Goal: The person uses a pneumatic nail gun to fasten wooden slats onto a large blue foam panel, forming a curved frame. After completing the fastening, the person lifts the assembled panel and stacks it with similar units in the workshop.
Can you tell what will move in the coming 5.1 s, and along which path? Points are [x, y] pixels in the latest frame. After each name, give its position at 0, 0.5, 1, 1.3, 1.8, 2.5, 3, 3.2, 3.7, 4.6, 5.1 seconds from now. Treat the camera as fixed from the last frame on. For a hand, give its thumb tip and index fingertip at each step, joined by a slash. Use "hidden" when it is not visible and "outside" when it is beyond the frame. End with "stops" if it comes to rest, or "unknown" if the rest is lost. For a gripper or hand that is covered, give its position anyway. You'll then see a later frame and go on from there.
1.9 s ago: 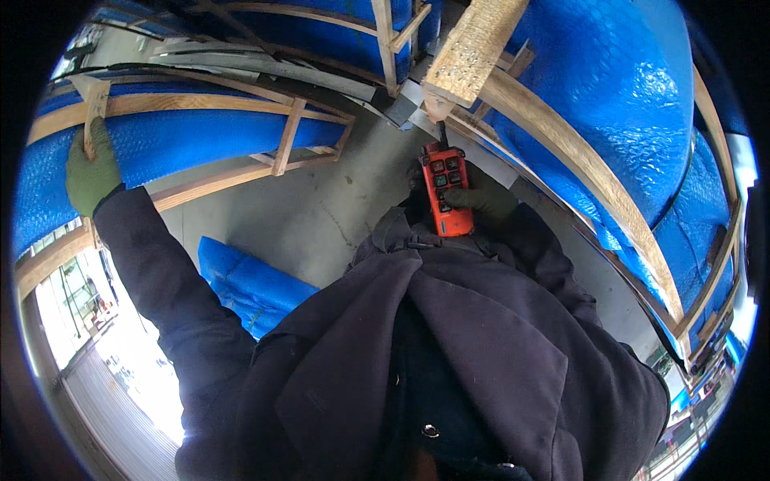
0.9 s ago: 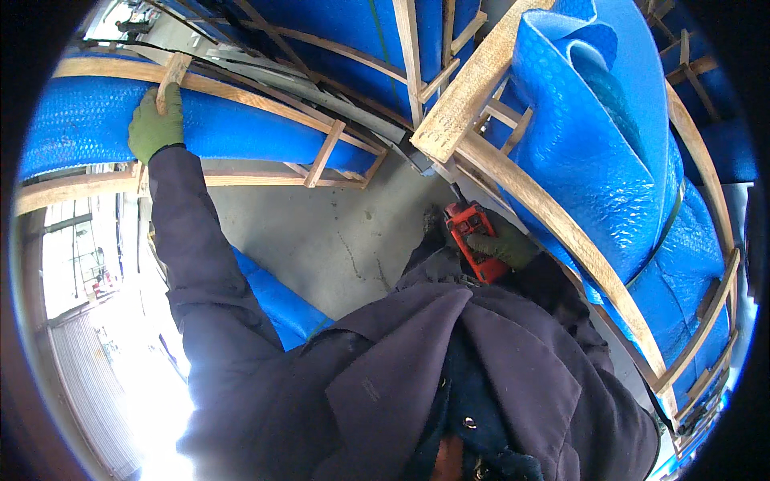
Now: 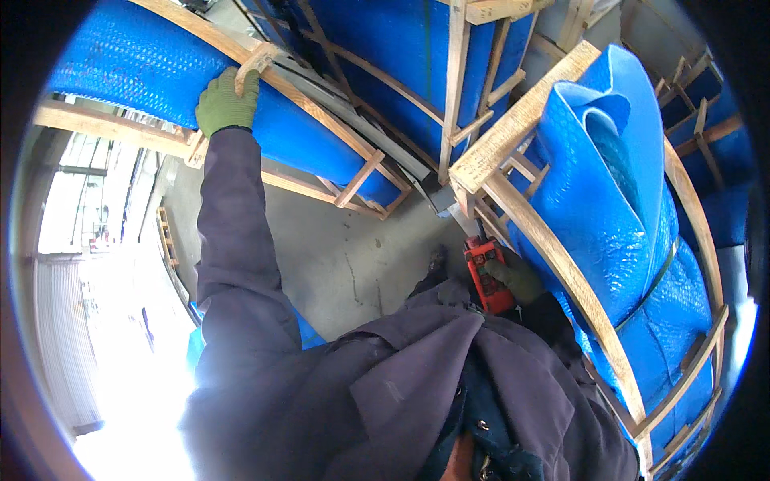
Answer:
orange crane remote control: [487, 275] [482, 264] [455, 259] [433, 253] [430, 243] [445, 232] [454, 228] [452, 232] [432, 236] [448, 259] [474, 278]
blue wrapped panel in wooden frame: [265, 120] [261, 136] [270, 132] [271, 132] [269, 125] [269, 103] [269, 84] [271, 86] [278, 107] [276, 159] [279, 153]
left hand: [253, 73]/[230, 69] [244, 97]/[225, 95] [255, 84]/[234, 80] [252, 91]/[232, 87] [253, 92]/[232, 86] [252, 92]/[232, 86] [247, 94]/[227, 88] [249, 91]/[230, 85] [274, 68]/[252, 62] [249, 101]/[229, 91] [194, 138]/[166, 148]
right hand: [486, 265]/[478, 251] [481, 252]/[472, 240] [454, 246]/[447, 236] [431, 239]/[426, 233] [427, 228]/[422, 224] [442, 218]/[437, 216] [445, 204]/[439, 202] [440, 208]/[433, 206] [428, 224]/[421, 224] [452, 233]/[449, 234] [482, 248]/[474, 246]

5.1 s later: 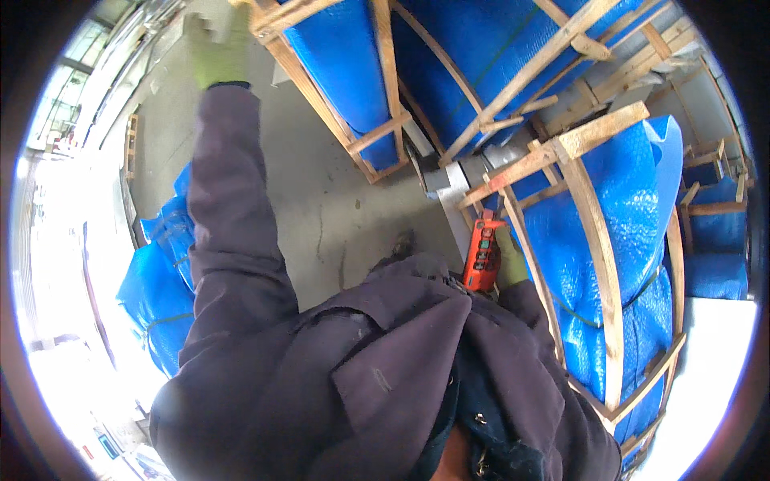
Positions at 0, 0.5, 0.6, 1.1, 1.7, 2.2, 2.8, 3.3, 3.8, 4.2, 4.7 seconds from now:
orange crane remote control: [484, 254] [491, 250] [494, 248] [494, 240] [494, 247] [489, 255] [484, 256] [475, 250] [478, 246] [476, 240] [457, 239]
blue wrapped panel in wooden frame: [337, 66] [335, 31] [333, 26] outside outside [382, 71] [377, 59] [374, 54] [364, 8] [345, 5] [284, 32]
left hand: [252, 10]/[202, 14] [306, 50]/[281, 49] [308, 48]/[288, 50] outside/[278, 1] outside outside outside outside outside outside [207, 23]/[207, 27]
right hand: [502, 227]/[487, 224] [511, 229]/[496, 223] [512, 229]/[497, 221] [510, 221]/[496, 213] [514, 228]/[500, 221] [507, 232]/[497, 227] [506, 237]/[493, 230] [466, 255]/[472, 230] [468, 254]/[473, 226] [467, 250]/[470, 221] [449, 248]/[449, 224]

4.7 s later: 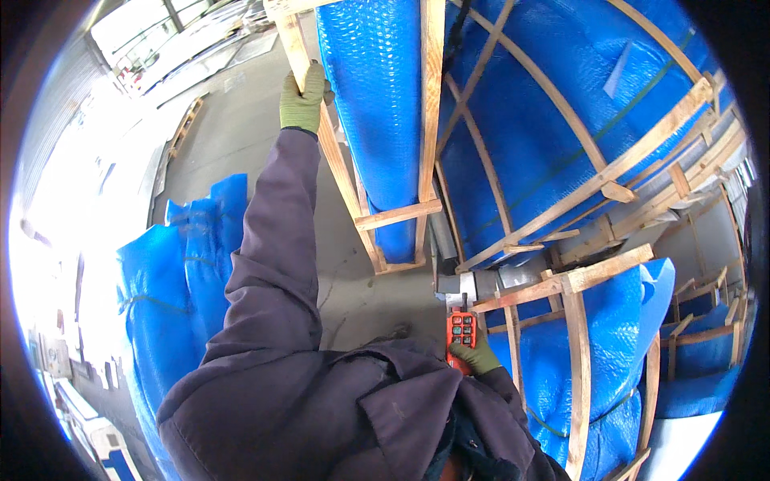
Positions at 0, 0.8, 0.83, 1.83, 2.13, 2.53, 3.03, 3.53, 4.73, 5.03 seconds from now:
orange crane remote control: [461, 340] [389, 278] [385, 274] [363, 238] [367, 232] [392, 254] [419, 269] [442, 267] [429, 229] [433, 225]
blue wrapped panel in wooden frame: [379, 108] [245, 142] [241, 143] [209, 142] [235, 131] [268, 118] [305, 87] [317, 40] [329, 17] [330, 23]
left hand: [319, 66]/[315, 68] [171, 146]/[189, 138] [166, 149]/[184, 139] [151, 141]/[164, 137] [175, 121]/[187, 118] [222, 82]/[224, 88] [289, 33]/[279, 38] outside [396, 72]/[374, 54] [391, 61]/[376, 52]
right hand: [451, 347]/[457, 326] [380, 285]/[384, 269] [375, 280]/[380, 265] [367, 212]/[362, 224] [379, 200]/[366, 214] [405, 223]/[397, 235] [440, 243]/[426, 245] [468, 244]/[451, 247] [442, 207]/[429, 213] [447, 202]/[433, 211]

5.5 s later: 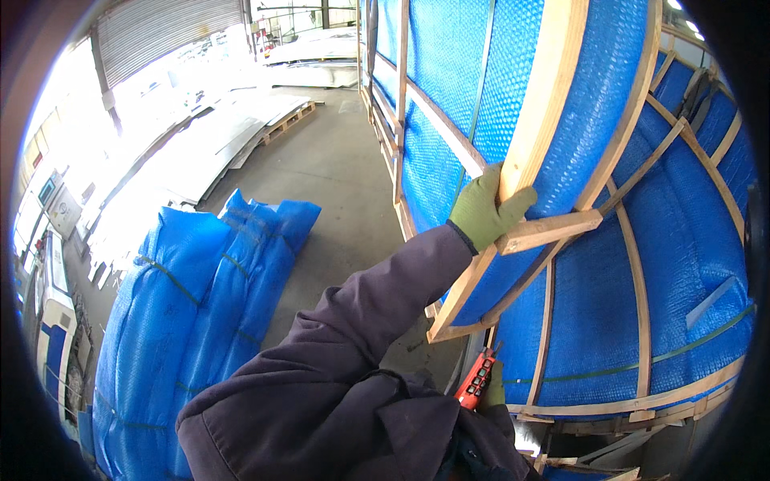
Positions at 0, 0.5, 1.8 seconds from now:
orange crane remote control: [476, 379] [476, 380] [440, 375]
blue wrapped panel in wooden frame: [493, 114] [489, 137] [450, 146]
left hand: [530, 194]/[509, 173] [546, 187]/[524, 167] [369, 322]/[367, 317]
right hand: [501, 363]/[483, 361] [497, 368]/[483, 363] [455, 367]/[446, 361]

